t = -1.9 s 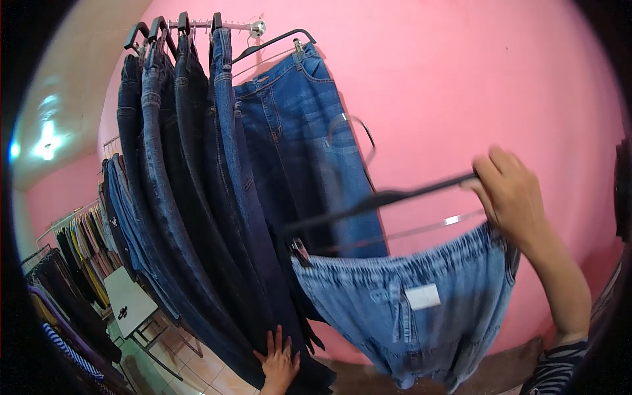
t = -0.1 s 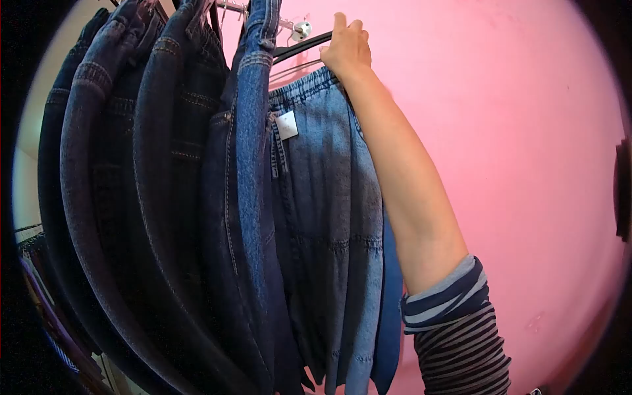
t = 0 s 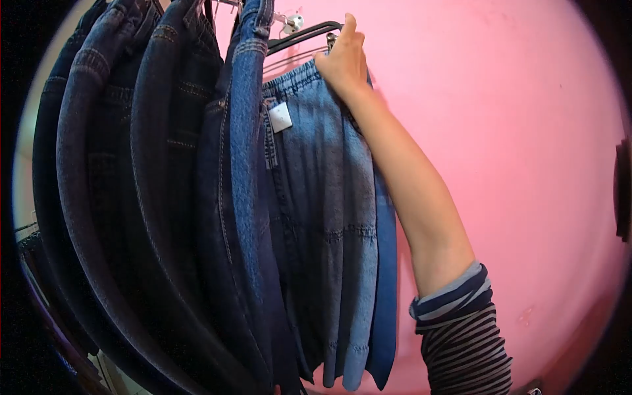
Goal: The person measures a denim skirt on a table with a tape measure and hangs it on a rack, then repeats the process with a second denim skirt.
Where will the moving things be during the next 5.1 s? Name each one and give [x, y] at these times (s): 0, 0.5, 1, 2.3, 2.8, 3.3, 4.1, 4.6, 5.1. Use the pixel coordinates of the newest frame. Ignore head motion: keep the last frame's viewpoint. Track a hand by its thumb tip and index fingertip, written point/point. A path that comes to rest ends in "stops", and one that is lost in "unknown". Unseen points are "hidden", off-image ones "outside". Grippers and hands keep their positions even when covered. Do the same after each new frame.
light-wash elastic-waist denim skirt on hanger: [321, 202] [290, 185] [286, 176] [286, 176] [286, 176] [286, 176] hidden hidden hidden
long blue denim skirt on hanger: [385, 267] [385, 267] [385, 267] [375, 219] outside outside outside [134, 369] [106, 339]
bunch of dark jeans on hangers: [158, 207] [184, 187] [186, 181] [206, 187] [267, 221] [269, 363] stops
left hand: outside/[280, 392] [321, 381]/[312, 360] [291, 359]/[288, 343] [293, 365]/[292, 351] outside unknown
right hand: [322, 55]/[351, 19] [291, 323]/[302, 286] [331, 96]/[326, 85] [427, 76]/[439, 85] [465, 381]/[473, 384] unknown

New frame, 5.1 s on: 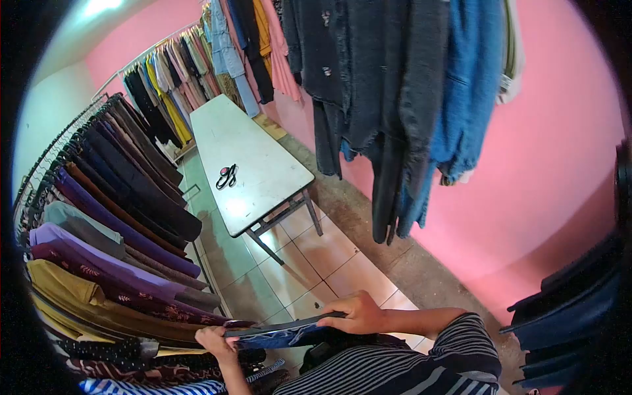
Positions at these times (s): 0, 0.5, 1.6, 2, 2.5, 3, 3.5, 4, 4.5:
long blue denim skirt on hanger: [286, 339] [192, 265] [169, 176] [169, 154] [171, 129] [179, 120] [178, 118] [179, 118] [190, 112]
pink and black tape measure with strap: [225, 172] [225, 172] [225, 172] [226, 167] [237, 185] [233, 181] stops
left hand: [238, 338]/[221, 329] [141, 251]/[138, 249] [140, 167]/[136, 165] [146, 142]/[145, 143] [163, 120]/[163, 121] [176, 110]/[177, 110] [181, 118]/[182, 113] [185, 125]/[187, 123] [191, 121]/[190, 121]
right hand: [322, 326]/[325, 316] [256, 225]/[262, 212] [241, 205]/[257, 189] [218, 174]/[222, 162] [236, 184]/[244, 177] [185, 113]/[188, 106] [182, 116]/[180, 112] [176, 107]/[174, 105] [196, 90]/[195, 89]

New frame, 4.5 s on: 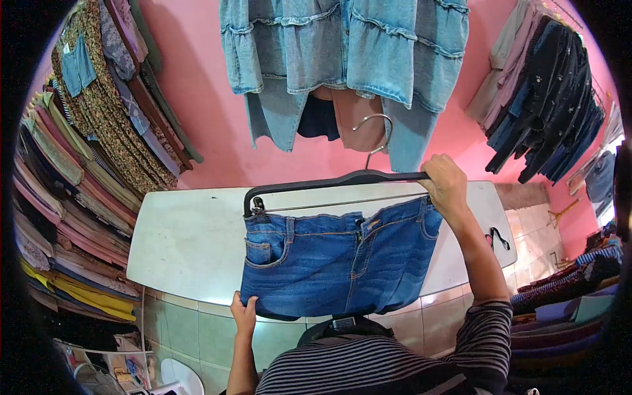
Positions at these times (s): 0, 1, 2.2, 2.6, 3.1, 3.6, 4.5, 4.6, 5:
long blue denim skirt on hanger: [341, 269] [322, 260] [318, 271] [322, 269] [321, 265] stops
left hand: [253, 295]/[249, 297] [247, 252]/[242, 251] [237, 288]/[231, 283] [268, 282]/[254, 266] unknown
right hand: [416, 179]/[429, 174] [378, 238]/[390, 223] [395, 287]/[409, 276] [357, 278]/[367, 259] [345, 255]/[352, 237] [355, 271]/[364, 251] [414, 287]/[415, 278] [440, 273]/[444, 264] [480, 243]/[488, 237]

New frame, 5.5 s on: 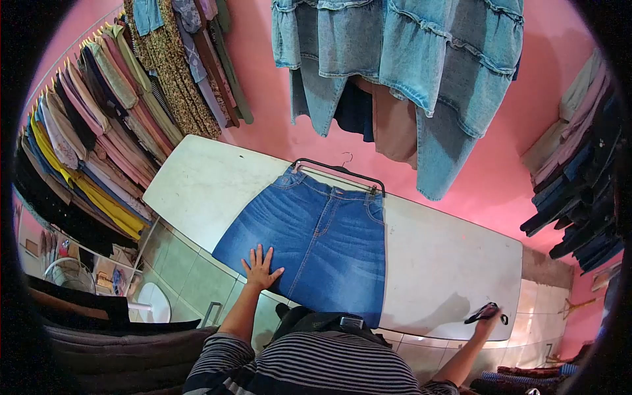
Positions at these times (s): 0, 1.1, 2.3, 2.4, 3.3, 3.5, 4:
pink and black tape measure with strap: [489, 311] [343, 307] [309, 211] [309, 211] [377, 208] stops
right hand: [500, 306]/[494, 306] [339, 310]/[348, 304] [302, 214]/[308, 208] [305, 213]/[309, 209] [373, 214]/[375, 212] stops

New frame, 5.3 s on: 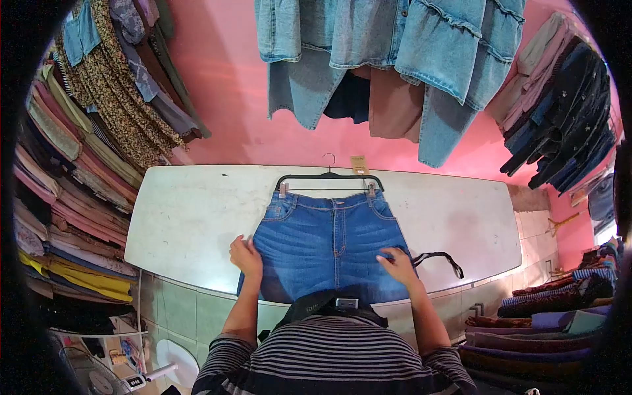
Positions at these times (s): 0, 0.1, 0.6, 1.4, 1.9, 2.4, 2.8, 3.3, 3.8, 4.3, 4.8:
long blue denim skirt on hanger: [331, 257] [331, 257] [331, 257] [331, 257] [331, 257] [331, 257] [331, 257] [335, 259] [344, 273] [365, 221] [334, 233]
pink and black tape measure with strap: [389, 259] [367, 257] [333, 257] [417, 238] [416, 242] [447, 274] [443, 338] [404, 310] [420, 322] [402, 296] [380, 264]
left hand: [255, 240]/[250, 238] [276, 244]/[273, 241] [292, 251]/[291, 252] [252, 240]/[248, 242] [252, 240]/[248, 241] [258, 246]/[251, 242] [265, 227]/[248, 217] [305, 190]/[302, 174] [289, 208]/[278, 206] [221, 235]/[221, 244] [198, 247]/[196, 256]
right hand: [378, 260]/[383, 251] [356, 259]/[361, 251] [325, 259]/[329, 255] [409, 241]/[410, 239] [409, 245]/[410, 243] [436, 271]/[465, 253] [432, 334]/[453, 321] [400, 299]/[404, 296] [439, 315]/[442, 311] [414, 165]/[423, 157] [369, 266]/[378, 254]

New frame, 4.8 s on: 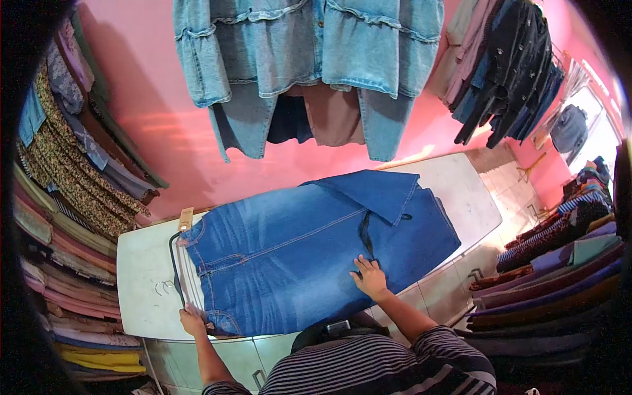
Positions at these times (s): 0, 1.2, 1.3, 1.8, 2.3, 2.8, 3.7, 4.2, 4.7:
long blue denim skirt on hanger: [311, 252] [325, 248] [328, 241] [317, 250] [312, 247] stops
pink and black tape measure with strap: [362, 269] [359, 271] [359, 271] [359, 271] [359, 271] [359, 271] [291, 295] [303, 276] [312, 275]
left hand: [187, 303]/[189, 312] [284, 300]/[261, 294] [284, 299]/[261, 294] [282, 301]/[261, 297] [283, 302]/[261, 300] [283, 302]/[259, 302] [279, 300]/[281, 299] [200, 304]/[200, 304] [200, 300]/[197, 302]
right hand: [353, 274]/[358, 261] [422, 175]/[425, 170] [424, 163]/[430, 153] [422, 201]/[427, 200] [418, 226]/[420, 210] [397, 247]/[395, 240] [286, 299]/[287, 296] [295, 282]/[296, 278] [306, 279]/[307, 275]

